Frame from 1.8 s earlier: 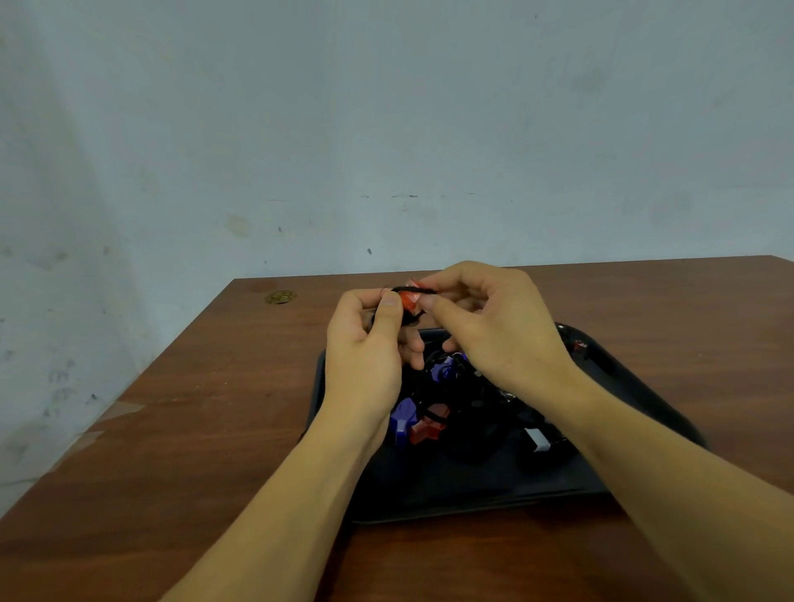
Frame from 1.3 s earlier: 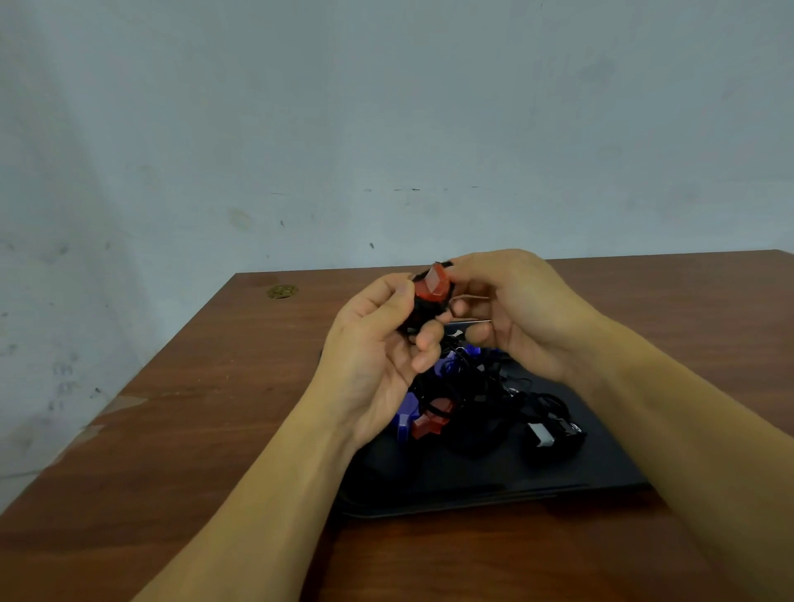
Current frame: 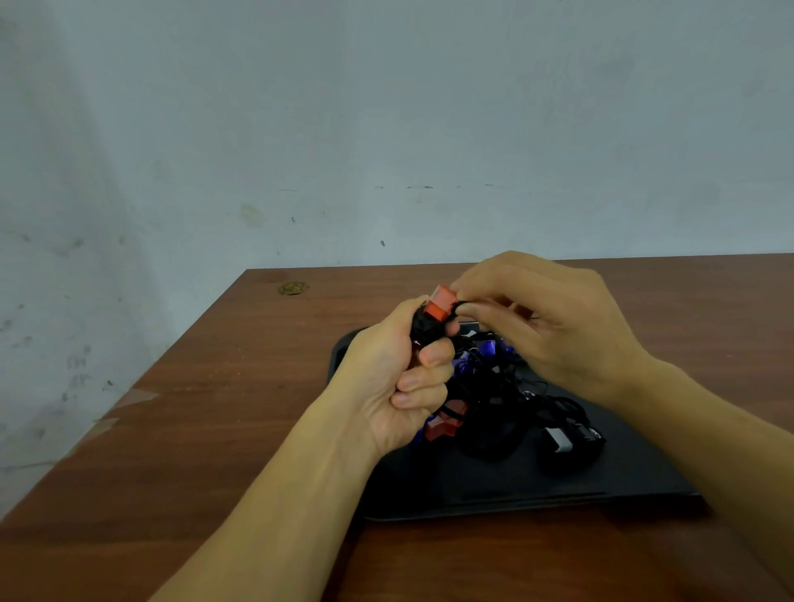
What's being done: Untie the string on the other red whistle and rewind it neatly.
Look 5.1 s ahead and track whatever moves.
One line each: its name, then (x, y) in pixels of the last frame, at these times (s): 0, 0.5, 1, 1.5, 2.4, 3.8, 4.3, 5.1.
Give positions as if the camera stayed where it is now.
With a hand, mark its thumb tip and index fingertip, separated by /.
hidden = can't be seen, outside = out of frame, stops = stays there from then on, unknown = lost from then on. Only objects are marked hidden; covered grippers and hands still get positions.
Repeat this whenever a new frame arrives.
red whistle with black string: (433, 315) (435, 315) (439, 308) (448, 320) (466, 329) (472, 328) (474, 335) hidden
left hand: (439, 301)/(451, 332) (415, 287)/(451, 318) (470, 293)/(466, 316) (478, 316)/(467, 325) (461, 300)/(440, 342) (465, 302)/(473, 334) (471, 322)/(460, 352) (476, 319)/(453, 359)
right hand: (465, 298)/(458, 294) (463, 308)/(448, 297) (480, 296)/(472, 301) (479, 295)/(478, 313) (471, 295)/(469, 323) (477, 321)/(465, 317) (488, 319)/(468, 327) (472, 318)/(462, 337)

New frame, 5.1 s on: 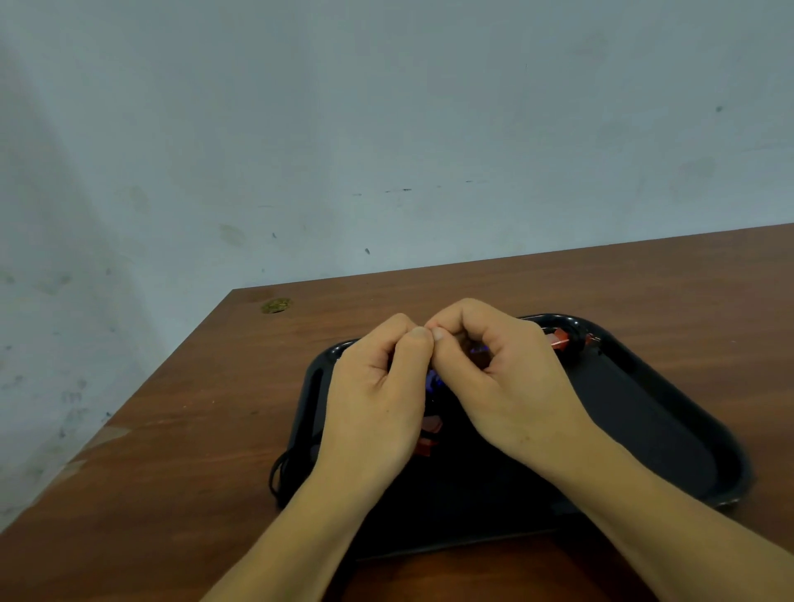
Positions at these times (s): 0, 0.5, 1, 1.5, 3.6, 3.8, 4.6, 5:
red whistle with black string: hidden hidden hidden (426, 347) (421, 346) (425, 341) (447, 330) (450, 333)
left hand: (430, 333)/(413, 376) (406, 318)/(409, 373) (409, 307)/(423, 376) (438, 341)/(428, 374) unknown
right hand: (430, 331)/(422, 352) (423, 333)/(408, 353) (424, 321)/(416, 351) (435, 323)/(429, 364) (422, 343)/(427, 348) (433, 330)/(429, 327) (471, 323)/(455, 316) (474, 321)/(460, 321)

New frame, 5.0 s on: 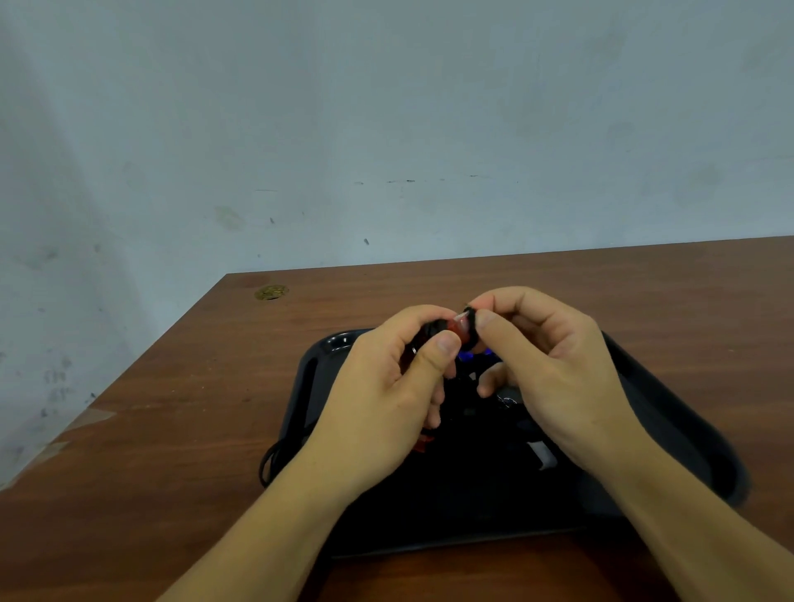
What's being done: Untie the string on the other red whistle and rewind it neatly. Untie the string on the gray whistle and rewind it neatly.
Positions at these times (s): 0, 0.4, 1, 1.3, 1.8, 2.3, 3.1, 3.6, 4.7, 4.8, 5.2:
red whistle with black string: (454, 328) (453, 330) (453, 336) (450, 338) (436, 359) (450, 331) (538, 323) (621, 359) hidden hidden hidden
gray whistle with black string: (547, 456) (547, 456) (547, 456) (547, 456) (547, 456) (547, 456) (547, 456) (547, 456) (459, 229) (431, 208) (371, 219)
left hand: (453, 331)/(473, 324) (451, 334)/(471, 325) (460, 341)/(476, 333) (461, 339)/(478, 333) (462, 359)/(480, 367) (449, 335)/(456, 335) (510, 290)/(504, 292) (538, 333)/(536, 354) (445, 245)/(454, 274) (421, 232)/(439, 260) (364, 236)/(368, 253)
right hand: (478, 316)/(465, 316) (473, 310)/(459, 320) (466, 316)/(457, 330) (462, 312)/(459, 328) (462, 329)/(453, 353) (472, 317)/(459, 322) (546, 307)/(537, 311) (571, 330)/(581, 336) (498, 270)/(490, 307) (490, 266)/(472, 299) (405, 320)/(406, 333)

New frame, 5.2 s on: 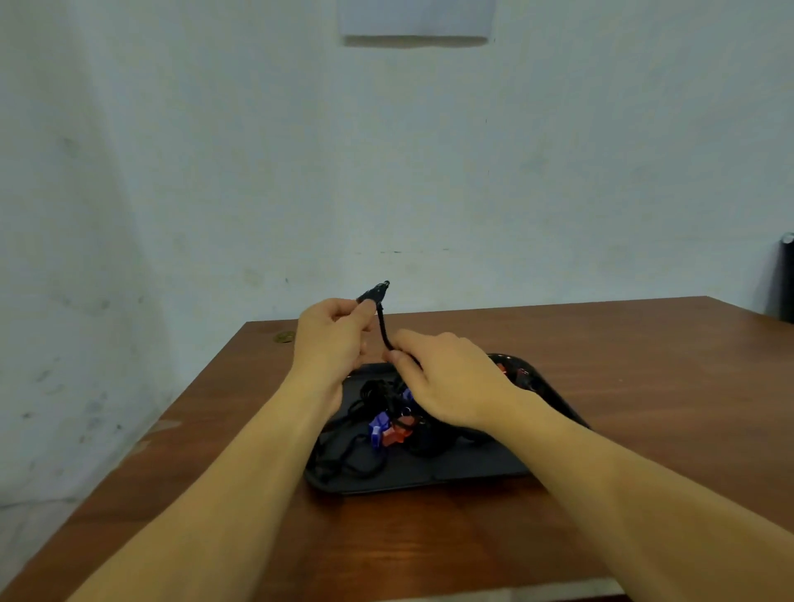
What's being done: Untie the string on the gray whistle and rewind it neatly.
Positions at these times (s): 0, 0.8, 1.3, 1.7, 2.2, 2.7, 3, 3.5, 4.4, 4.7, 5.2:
gray whistle with black string: (372, 297) (394, 322) (334, 311) (358, 315) (361, 308) (369, 327) (356, 347) (391, 364) (368, 359) (389, 361) (420, 340)
left hand: (367, 303)/(369, 312) (399, 335)/(408, 335) (335, 303)/(357, 314) (362, 315)/(368, 319) (376, 310)/(374, 300) (369, 328)/(380, 323) (375, 348)/(378, 336) (403, 372)/(415, 351) (384, 361)/(393, 350) (404, 361)/(416, 339) (430, 350)/(442, 343)
right hand: (390, 351)/(390, 359) (414, 312)/(405, 332) (432, 317)/(424, 325) (461, 362)/(438, 343) (387, 335)/(379, 351) (384, 363)/(385, 360) (370, 358)/(378, 367) (381, 337)/(396, 342) (380, 373)/(392, 387) (385, 332)/(406, 349) (416, 314)/(432, 353)

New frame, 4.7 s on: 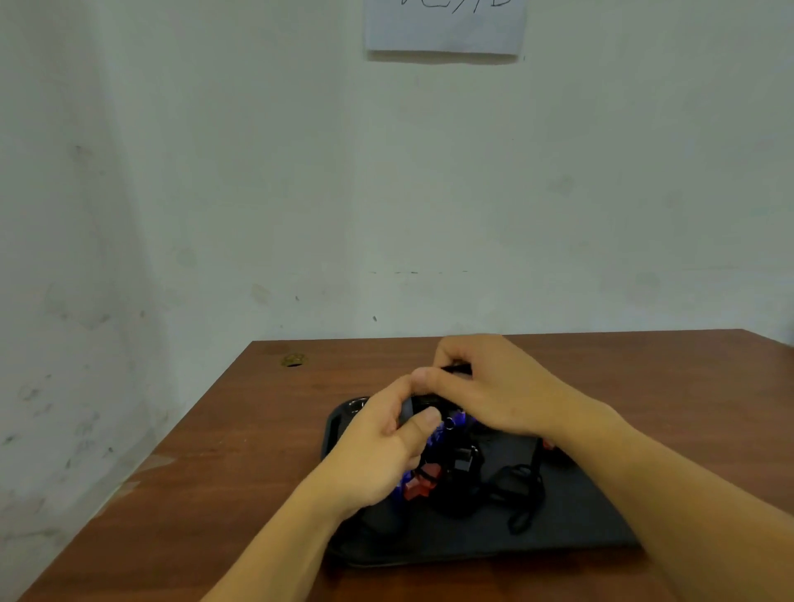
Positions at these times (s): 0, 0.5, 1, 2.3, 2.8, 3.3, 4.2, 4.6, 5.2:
gray whistle with black string: (422, 407) (457, 384) (429, 379) (424, 397) (427, 386) (428, 389) (417, 368) (404, 383) (436, 399)
left hand: (435, 405)/(449, 378) (468, 394)/(480, 385) (431, 382)/(449, 365) (437, 408)/(437, 390) (422, 387)/(422, 385) (418, 373)/(410, 410) (412, 373)/(414, 379) (405, 390)/(404, 383) (433, 405)/(436, 390)
right hand: (415, 371)/(438, 391) (449, 349)/(468, 397) (431, 374)/(423, 393) (438, 378)/(431, 390) (458, 406)/(432, 355) (454, 370)/(438, 388) (446, 373)/(433, 389) (410, 404)/(412, 420) (437, 351)/(439, 385)

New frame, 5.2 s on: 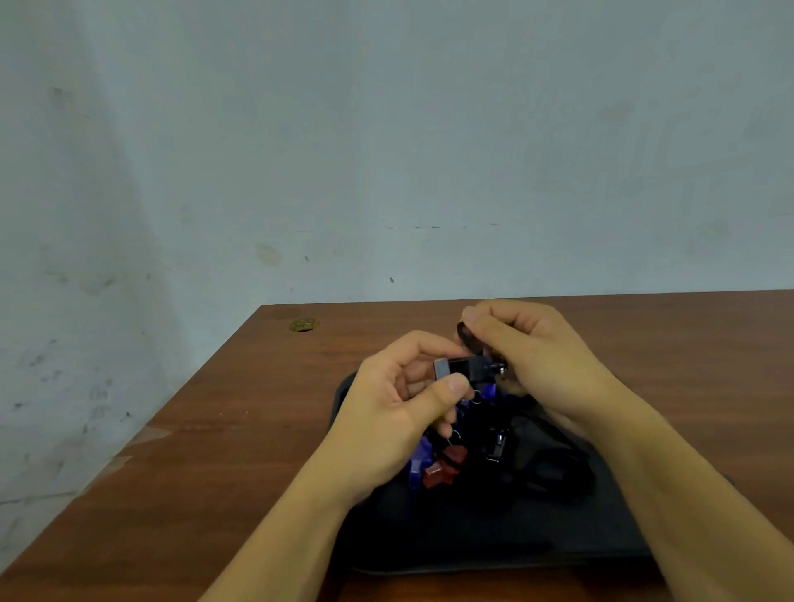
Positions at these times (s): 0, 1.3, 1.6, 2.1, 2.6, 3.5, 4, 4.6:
gray whistle with black string: (464, 370) (458, 360) (444, 341) (408, 330) (460, 388) (417, 343) (465, 359) (419, 343)
left hand: (460, 378)/(464, 359) (458, 378)/(439, 352) (443, 361)/(425, 338) (405, 342)/(395, 343) (462, 391)/(468, 378) (413, 348)/(403, 348) (450, 367)/(447, 362) (405, 353)/(401, 354)
right hand: (465, 311)/(467, 353) (424, 318)/(459, 342) (434, 317)/(454, 347) (426, 369)/(443, 395) (425, 353)/(459, 376) (434, 367)/(429, 390) (448, 316)/(469, 350) (424, 364)/(424, 397)

